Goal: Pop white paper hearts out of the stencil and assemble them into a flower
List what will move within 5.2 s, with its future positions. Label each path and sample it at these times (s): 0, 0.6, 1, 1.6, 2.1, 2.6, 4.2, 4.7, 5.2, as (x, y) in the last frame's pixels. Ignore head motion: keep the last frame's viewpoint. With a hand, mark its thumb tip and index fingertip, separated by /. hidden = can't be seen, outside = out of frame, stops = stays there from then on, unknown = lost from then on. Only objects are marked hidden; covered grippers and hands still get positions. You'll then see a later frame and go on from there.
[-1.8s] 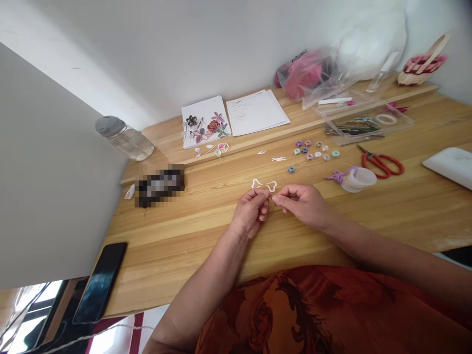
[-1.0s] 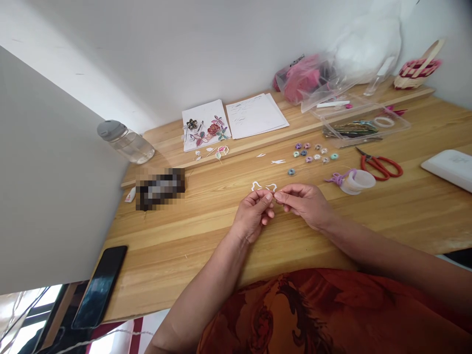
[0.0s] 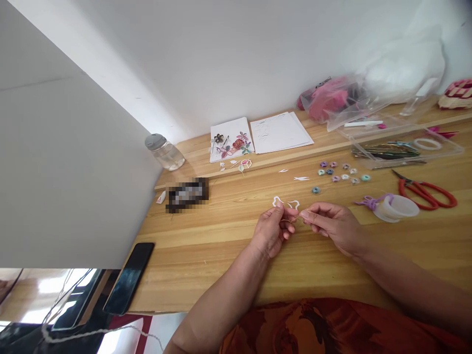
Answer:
thin gold wire: (294, 216) (297, 216) (302, 218) (303, 220) (305, 218) (303, 219) (287, 210) (280, 204) (277, 204)
left hand: (286, 201)/(296, 213) (295, 208)/(300, 214) (305, 218)/(304, 217) (313, 226)/(307, 228) (310, 223)/(305, 226) (308, 221)/(303, 225) (288, 207)/(282, 203) (281, 203)/(277, 200) (275, 204)/(277, 203)
right hand: (300, 212)/(304, 220) (300, 213)/(302, 221) (301, 214)/(308, 223) (301, 216)/(308, 224) (304, 209)/(306, 218) (301, 213)/(303, 218) (298, 229)/(299, 235) unknown

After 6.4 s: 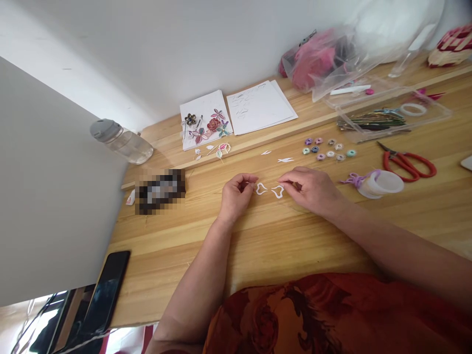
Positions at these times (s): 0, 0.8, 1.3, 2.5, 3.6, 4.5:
right hand: (284, 182)/(279, 184) (279, 188)/(276, 189) stops

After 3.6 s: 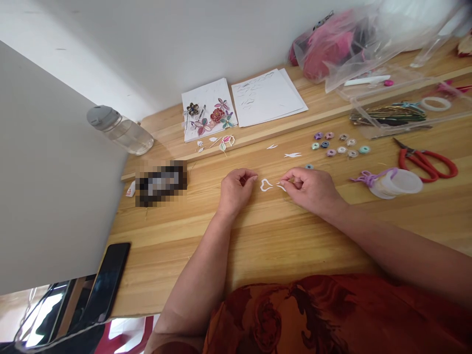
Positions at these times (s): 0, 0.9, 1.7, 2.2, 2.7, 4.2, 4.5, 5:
left hand: (255, 178)/(257, 177) (263, 180)/(262, 182) (260, 182)/(260, 180) (260, 183)/(264, 181) (258, 187)/(264, 180) (256, 188)/(264, 180) (256, 188)/(265, 180) (267, 196)/(267, 181)
right hand: (285, 182)/(284, 184) (285, 184)/(284, 185) (282, 185)/(280, 187) (282, 185)/(279, 186) (283, 186)/(280, 187) (272, 197)/(277, 187) (275, 191)/(279, 188) (280, 189)/(277, 188)

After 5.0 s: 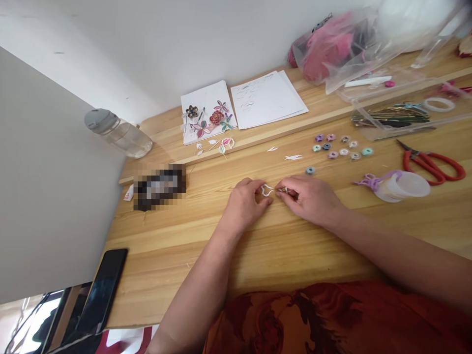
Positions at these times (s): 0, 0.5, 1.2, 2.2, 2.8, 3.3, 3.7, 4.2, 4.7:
white paper heart outline: (267, 191) (267, 191) (268, 191) (274, 208) (278, 212) (267, 211) (257, 210) stops
white paper heart outline: (283, 190) (283, 191) (283, 191) (281, 189) (289, 194) (292, 194) (267, 196) stops
thin gold wire: hidden hidden hidden (268, 177) (271, 178) (274, 179) (276, 180) (292, 174) (293, 185)
left hand: (267, 199)/(267, 184) (268, 200)/(268, 184) (266, 198)/(269, 184) (257, 176)/(257, 175) (270, 213)/(274, 210) (272, 196)/(287, 188) (251, 191)/(259, 185) (295, 184)/(285, 175) (294, 192)/(286, 194)
right hand: (281, 192)/(278, 191) (278, 195)/(279, 192) (278, 195)/(279, 191) (285, 186)/(282, 188) (301, 175)/(298, 175) (303, 169)/(300, 170) (299, 176)/(296, 178) (299, 176)/(295, 179) (302, 174)/(300, 175)

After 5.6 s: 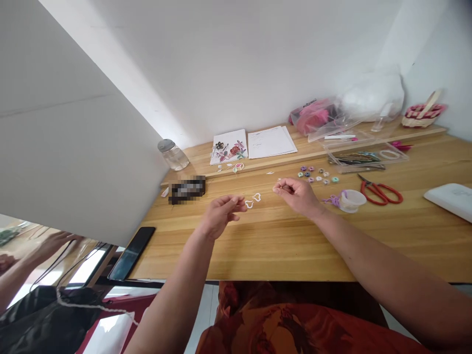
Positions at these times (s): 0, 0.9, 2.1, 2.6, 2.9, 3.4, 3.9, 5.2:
thin gold wire: (260, 196) (257, 211) (262, 220) (256, 226) (258, 223) (261, 223) stops
red-handled scissors: (378, 191) (378, 191) (378, 191) (372, 189) (373, 191) (329, 230) (282, 218) (337, 200)
left hand: (241, 198)/(243, 200) (241, 225)/(238, 229) (271, 198)/(267, 202) (266, 198)/(263, 200) (266, 197)/(263, 200) (266, 197)/(262, 200) (267, 198)/(264, 202) (265, 193)/(261, 198)
right hand: (275, 188)/(276, 192) (276, 189)/(278, 192) (286, 182)/(283, 177) (372, 191)/(386, 195) (366, 192)/(386, 202) (318, 224)/(322, 229) (269, 217)/(283, 225) (324, 196)/(336, 206)

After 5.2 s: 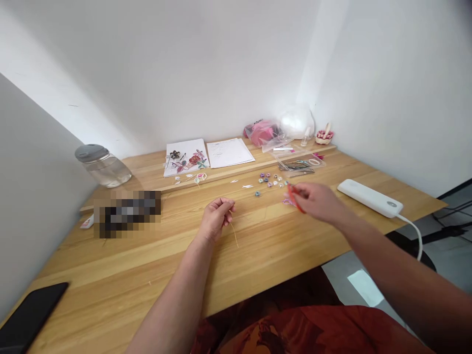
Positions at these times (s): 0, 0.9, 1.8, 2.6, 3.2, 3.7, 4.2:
thin gold wire: (235, 231) (233, 226) (233, 229) (229, 221) (216, 206) (217, 216) (196, 191)
red-handled scissors: (295, 199) (314, 188) stops
white plastic spool with purple cord: (289, 200) hidden (262, 154) stops
left hand: (235, 201)/(231, 207) (237, 201)/(232, 207) (237, 201)/(234, 208) (231, 196)/(227, 203) (213, 194)/(211, 199) (206, 190)/(205, 196) (199, 189)/(200, 195)

